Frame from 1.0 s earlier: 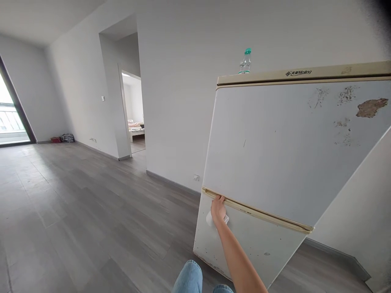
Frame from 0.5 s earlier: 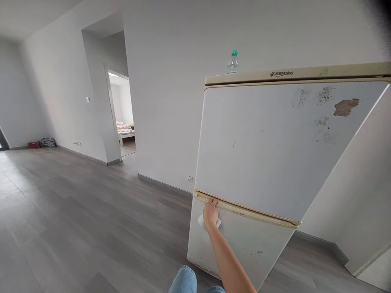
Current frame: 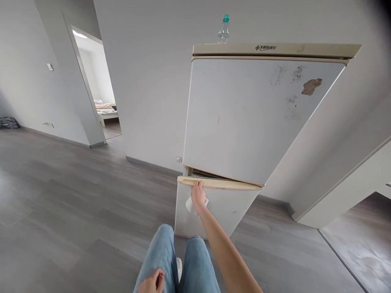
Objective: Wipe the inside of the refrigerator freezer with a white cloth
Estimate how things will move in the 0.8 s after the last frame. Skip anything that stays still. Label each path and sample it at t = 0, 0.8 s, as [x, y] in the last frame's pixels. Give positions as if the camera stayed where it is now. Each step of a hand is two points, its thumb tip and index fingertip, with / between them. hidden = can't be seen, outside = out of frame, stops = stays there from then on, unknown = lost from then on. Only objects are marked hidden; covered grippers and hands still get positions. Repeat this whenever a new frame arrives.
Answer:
white cloth: [192, 203] [198, 223]
white freezer door with cream lining: [214, 210] [214, 222]
right hand: [193, 186]/[195, 185] [198, 203]/[198, 201]

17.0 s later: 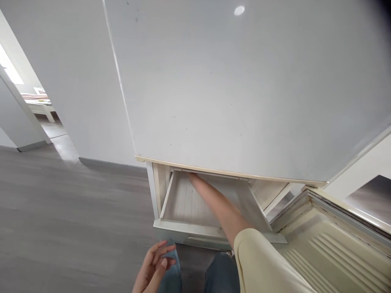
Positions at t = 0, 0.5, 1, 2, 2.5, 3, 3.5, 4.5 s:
white cloth: hidden hidden [173, 201] [217, 193] [234, 189] [210, 190] [184, 190] [219, 180]

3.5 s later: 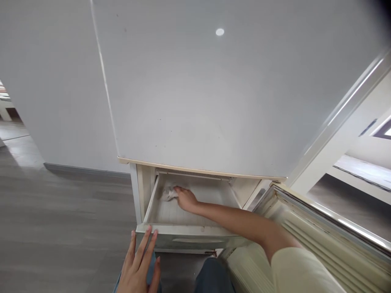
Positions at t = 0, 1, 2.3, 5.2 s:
white cloth: [170, 194] [204, 183] [205, 191] hidden
right hand: [180, 199]/[174, 189] [202, 183]/[205, 179] [203, 200]/[206, 192] [202, 229]/[205, 240]

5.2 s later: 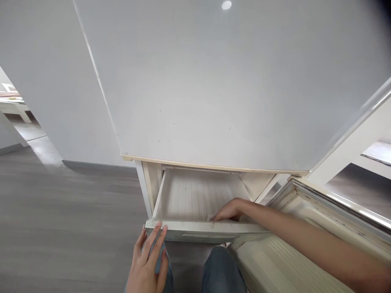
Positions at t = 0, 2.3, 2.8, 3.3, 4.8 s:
white cloth: hidden [208, 211] [233, 216] [258, 220] hidden
left hand: [160, 251]/[165, 228] [161, 248]/[165, 229] [163, 254]/[163, 234] [160, 241]/[144, 224] [150, 233]/[151, 233]
right hand: [210, 224]/[215, 234] [219, 211]/[213, 217] unknown

